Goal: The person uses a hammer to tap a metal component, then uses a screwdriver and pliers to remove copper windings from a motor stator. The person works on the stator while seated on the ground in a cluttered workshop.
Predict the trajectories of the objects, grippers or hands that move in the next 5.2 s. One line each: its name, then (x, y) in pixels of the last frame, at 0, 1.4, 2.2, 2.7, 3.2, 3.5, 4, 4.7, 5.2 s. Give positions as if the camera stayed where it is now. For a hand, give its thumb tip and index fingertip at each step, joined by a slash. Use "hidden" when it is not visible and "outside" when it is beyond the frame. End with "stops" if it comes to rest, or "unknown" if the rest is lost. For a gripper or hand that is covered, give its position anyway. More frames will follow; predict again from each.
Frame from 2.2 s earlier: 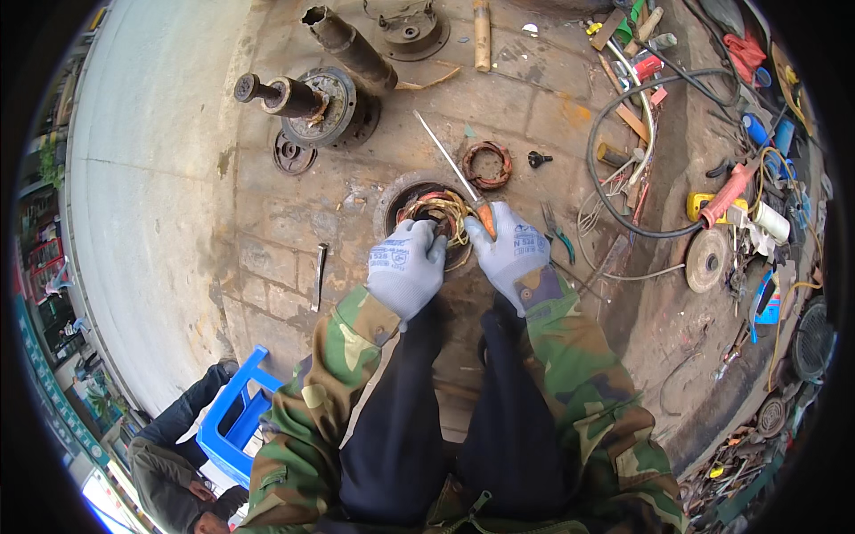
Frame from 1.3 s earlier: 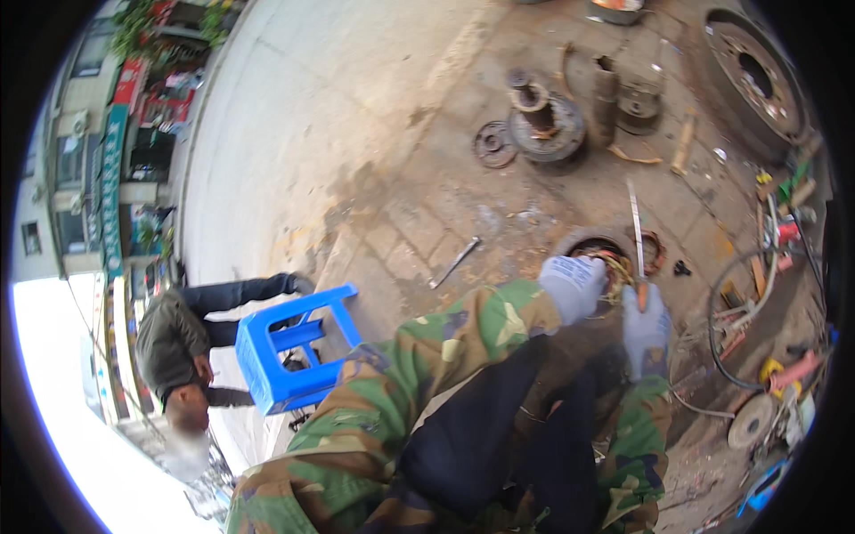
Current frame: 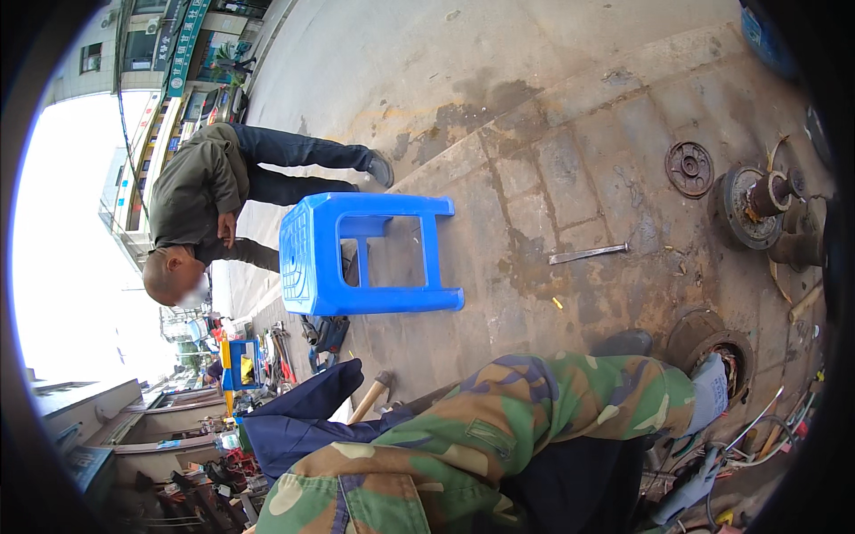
long screwdriver with orange handle: (748, 427) (707, 471) (693, 440) (665, 434) (668, 437) (673, 445) (659, 432) (650, 420) (665, 456)
motor stator with copper windings: (712, 363) (713, 376) (713, 376) (718, 376) (697, 375) (687, 380) (685, 376) stops
left hand: (694, 409)/(697, 401) (696, 348)/(714, 344) (697, 353)/(715, 345) (716, 360)/(740, 321) (720, 349)/(723, 331) (702, 346)/(706, 323) (699, 337)/(704, 319) (694, 336)/(703, 313) (682, 414)/(687, 373)
right hand: (712, 454)/(710, 449) (688, 518)/(686, 518) (688, 476)/(672, 482) (650, 458)/(647, 462) (655, 464)/(652, 468) (658, 477)/(663, 481) (645, 456)/(652, 460) (641, 444)/(645, 451) (644, 488)/(646, 495)

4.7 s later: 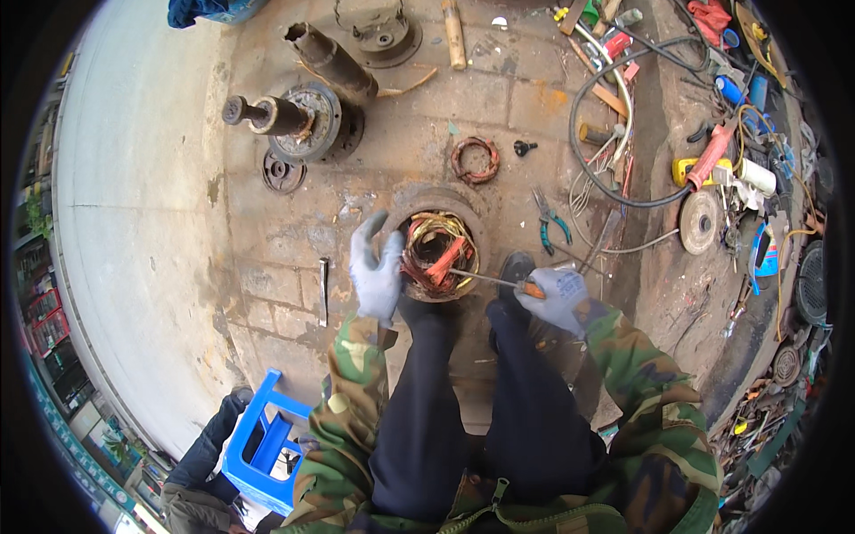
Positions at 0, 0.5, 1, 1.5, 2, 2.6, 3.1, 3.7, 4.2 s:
long screwdriver with orange handle: (497, 280) (540, 275) (535, 272) (546, 277) (531, 261) (491, 249) (534, 229) (521, 229) (519, 246)
left hand: (392, 236)/(378, 216) (462, 273)/(432, 249) (444, 262)/(435, 249) (458, 264)/(442, 248) (438, 263)/(423, 249) (444, 263)/(430, 250) (439, 262)/(424, 248) (422, 260)/(410, 247) (426, 252)/(416, 233)
right hand: (519, 298)/(536, 288) (566, 308)/(582, 302) (560, 310)/(574, 302) (584, 316)/(592, 298) (585, 294)/(597, 275) (521, 268)/(548, 256) (572, 241)/(586, 222) (555, 241)/(565, 229) (558, 266)/(570, 252)

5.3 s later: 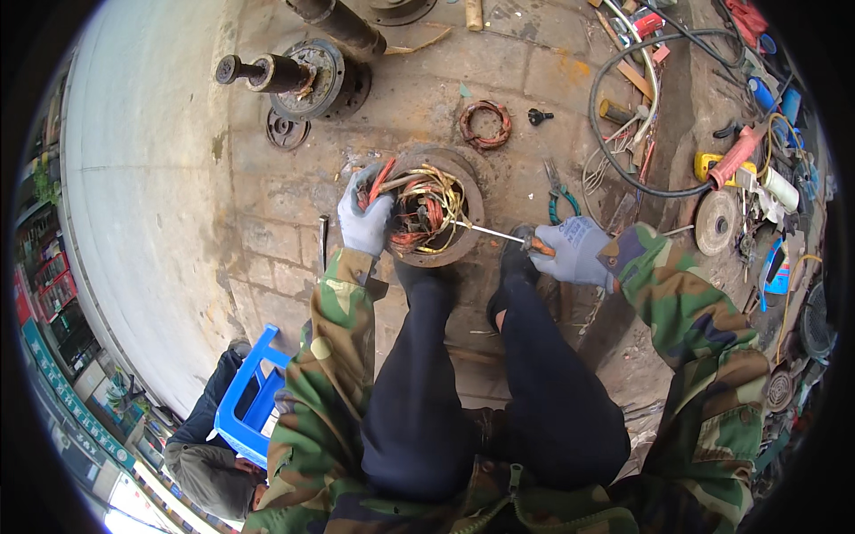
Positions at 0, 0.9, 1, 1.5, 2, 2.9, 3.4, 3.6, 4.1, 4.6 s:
long screwdriver with orange handle: (502, 235) (526, 273) (532, 270) (555, 250) (609, 230) (621, 183) stops
teal-handled needle-nose pliers: (558, 192) (558, 192) (558, 192) (558, 192) (558, 192) (554, 191) (552, 180) (564, 191) (534, 254) (484, 263)
motor stator with copper windings: (427, 208) (423, 202) (421, 201) (406, 203) (406, 206) (453, 197) stops
left hand: (385, 197)/(378, 167) (382, 189)/(377, 162) (380, 189)/(374, 161) (365, 189)/(359, 161) (365, 191)/(356, 165) (416, 219)/(383, 177) (441, 222)/(434, 202) (440, 223)/(436, 208) (454, 220)/(439, 209) (442, 221)/(437, 207)
right hand: (537, 258)/(543, 245) (536, 262)/(541, 250) (536, 262)/(542, 249) (522, 246)/(529, 235) (568, 250)/(580, 247) (546, 217)/(567, 186) (556, 209)/(568, 181) (564, 210)/(570, 192) (543, 287)/(520, 268) (491, 289)/(487, 302)

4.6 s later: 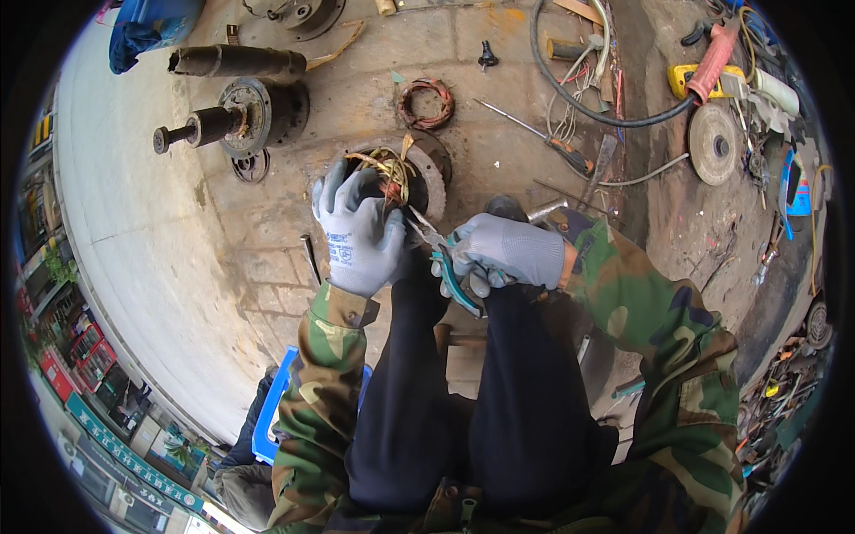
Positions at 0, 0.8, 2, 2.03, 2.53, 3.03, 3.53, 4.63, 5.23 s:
teal-handled needle-nose pliers: (442, 251) (440, 242) (432, 250) (437, 249) (464, 233) (445, 238) (458, 261) (439, 243) (423, 261)
motor stator with copper windings: (394, 190) (394, 188) (387, 185) (388, 183) (389, 166) (395, 182) stops
left hand: (394, 216)/(385, 204) (393, 221)/(386, 200) (395, 212)/(385, 199) (396, 212)/(386, 199) (396, 199)/(381, 183) (395, 199)/(386, 187) (384, 206)/(381, 193) (382, 211)/(381, 194) (395, 208)/(380, 186)
right hand: (459, 276)/(459, 290) (449, 244)/(425, 254) (454, 266)/(455, 270) (459, 267)/(458, 271) (478, 247)/(476, 235) (460, 246)/(458, 232) (472, 286)/(464, 289) (446, 260)/(436, 251) (426, 288)/(423, 276)

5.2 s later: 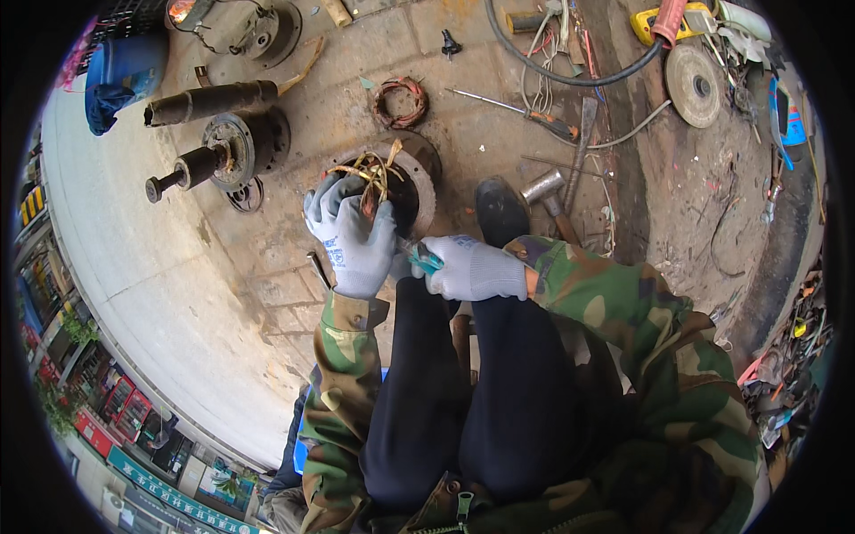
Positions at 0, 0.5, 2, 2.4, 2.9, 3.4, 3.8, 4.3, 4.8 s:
teal-handled needle-nose pliers: (422, 256) (440, 243) (440, 227) (438, 235) (428, 234) (386, 258) (416, 254) (490, 180) (433, 171)
left hand: (387, 211)/(368, 192) (380, 214)/(370, 194) (389, 212)/(375, 196) (389, 212)/(372, 198) (391, 201)/(373, 191) (386, 231)/(376, 201) (364, 241)/(356, 219) (381, 264)/(353, 214) (392, 243)/(359, 208)
right hand: (431, 282)/(428, 271) (464, 275)/(451, 281) (457, 240)/(452, 233) (443, 256)/(444, 237) (433, 243)/(437, 243) (402, 289)/(372, 277) (429, 294)/(405, 286) (504, 215)/(476, 198) (443, 200)/(442, 174)

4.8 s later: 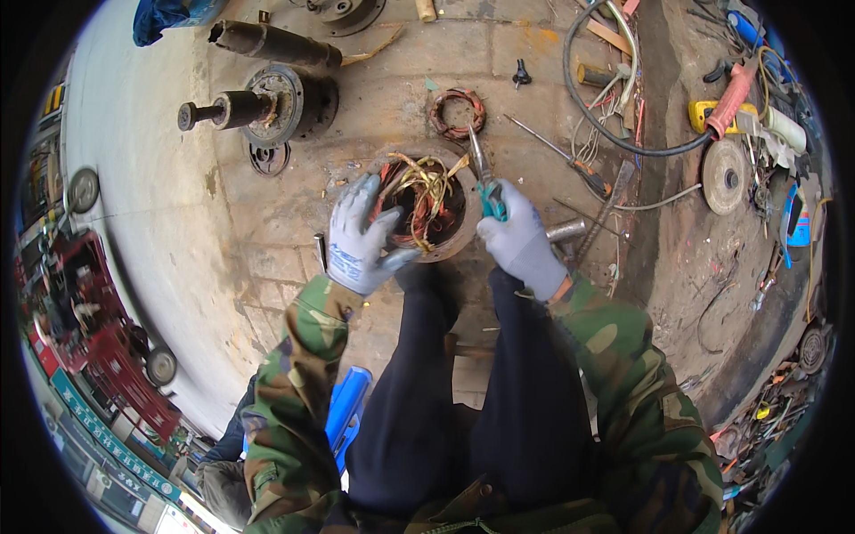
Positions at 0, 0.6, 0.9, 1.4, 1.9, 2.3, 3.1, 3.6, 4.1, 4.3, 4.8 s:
long screwdriver with orange handle: (561, 155) (561, 155) (561, 155) (561, 155) (561, 155) (561, 155) (559, 146) (608, 162) (538, 219) (512, 190) (516, 185)
teal-handled needle-nose pliers: (489, 191) (497, 186) (460, 139) (480, 159) (466, 167) (527, 190) (510, 207) stops
motor stator with copper windings: (423, 203) (421, 176) (406, 194) (408, 203) (411, 204) (424, 186) (427, 186) (426, 178) stops
left hand: (417, 247)/(397, 205) (351, 143)/(374, 122) (374, 217)/(351, 191) (432, 245)/(375, 177) (396, 191)/(381, 167) (402, 174)/(376, 148) (446, 269)/(442, 228) (466, 258)/(454, 220) (470, 253)/(461, 216) stops
right hand: (480, 220)/(483, 195) (488, 215)/(480, 190) (466, 171)/(461, 158) (477, 187)/(467, 162) (474, 201)/(469, 179) (529, 208)/(538, 197) (574, 169)/(588, 144) (603, 174)/(608, 167) (597, 256)/(560, 217) (573, 226)/(537, 188) (557, 211)/(540, 182)

